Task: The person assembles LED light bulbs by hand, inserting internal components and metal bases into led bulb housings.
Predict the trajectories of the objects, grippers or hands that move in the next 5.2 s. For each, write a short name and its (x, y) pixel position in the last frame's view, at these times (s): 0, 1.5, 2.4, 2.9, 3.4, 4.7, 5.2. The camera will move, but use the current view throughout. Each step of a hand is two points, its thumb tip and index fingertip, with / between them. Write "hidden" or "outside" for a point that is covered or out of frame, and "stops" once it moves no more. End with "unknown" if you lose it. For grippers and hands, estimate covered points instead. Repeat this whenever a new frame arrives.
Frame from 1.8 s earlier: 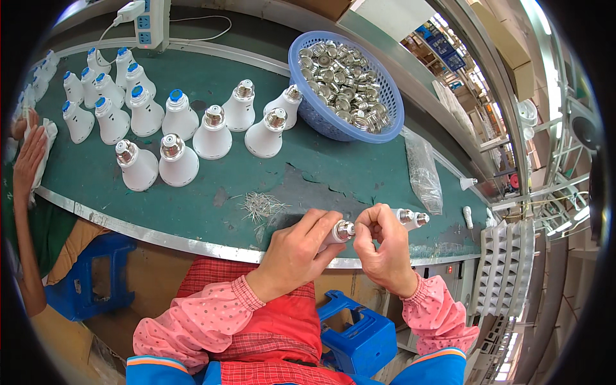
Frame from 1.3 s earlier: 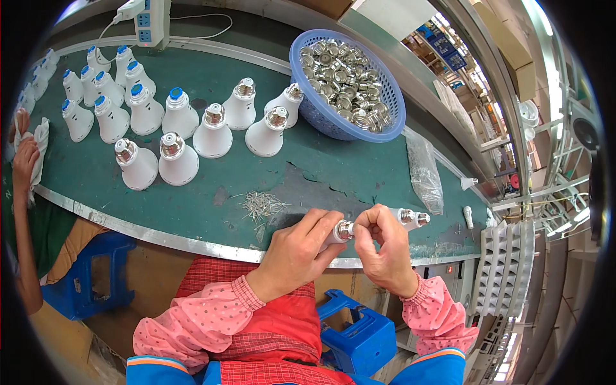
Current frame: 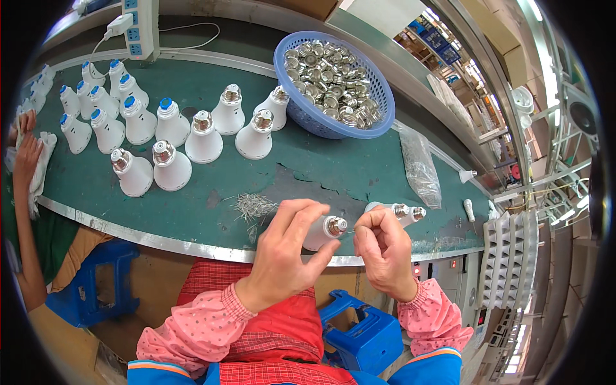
white LED bulb with metal base: (323, 231) (325, 231) (329, 231) (329, 231) (326, 232) (344, 206) (378, 199)
left hand: (331, 242)/(328, 208) (331, 242)/(326, 217) (330, 244)/(333, 213) (330, 244)/(332, 215) (330, 244)/(331, 216) (351, 214)/(353, 191) (364, 224)/(365, 197)
right hand: (356, 231)/(360, 228) (355, 231)/(361, 228) (353, 235)/(356, 224) (352, 219)/(352, 219) (345, 217)/(349, 217) (351, 219)/(355, 205) (397, 212)/(399, 206)

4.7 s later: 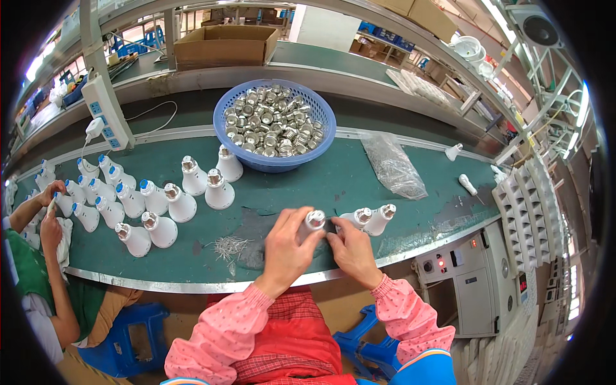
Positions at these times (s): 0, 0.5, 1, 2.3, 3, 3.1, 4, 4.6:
white LED bulb with metal base: (310, 226) (340, 210) stops
short thin metal wire: hidden hidden hidden (278, 259) (274, 268) (274, 270) (280, 274) (282, 277)
left hand: (319, 232)/(313, 211) (335, 237)/(326, 213) (277, 307)/(274, 300) (273, 261)/(276, 261) (271, 272)/(269, 269) (272, 274)/(269, 271) (279, 281)/(274, 275) (279, 284)/(275, 280)
right hand: (329, 236)/(331, 222) (369, 216)/(369, 209) (260, 263)/(247, 257) (285, 260)/(283, 253) (282, 270)/(280, 264) (283, 272)/(280, 266) (288, 274)/(286, 271) (294, 277)/(290, 275)

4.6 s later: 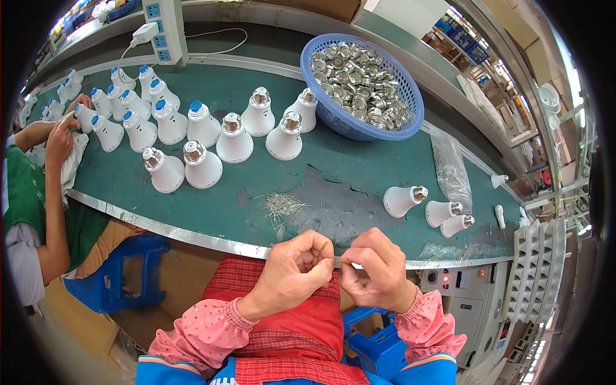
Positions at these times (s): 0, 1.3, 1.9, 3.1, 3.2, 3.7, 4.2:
short thin metal wire: (337, 257) (332, 251) (328, 251) (330, 246) (330, 250) (332, 246) hidden
left hand: (331, 264)/(329, 258) (319, 255)/(318, 248) (314, 255)/(313, 248) (326, 251)/(326, 246) (326, 254)/(325, 249) (330, 250)/(330, 249) (317, 193)/(299, 163)
right hand: (349, 260)/(350, 258) (343, 259)/(344, 252) (334, 264)/(338, 255) (335, 248)/(340, 246) (339, 250)/(343, 247) (339, 250)/(341, 246) (358, 236)/(361, 236)

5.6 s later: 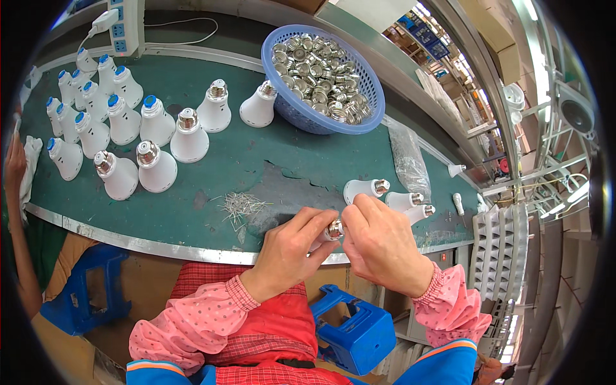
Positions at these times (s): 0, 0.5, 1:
right hand: (353, 239)/(353, 225) (351, 226)/(351, 220) (344, 221)/(347, 222)

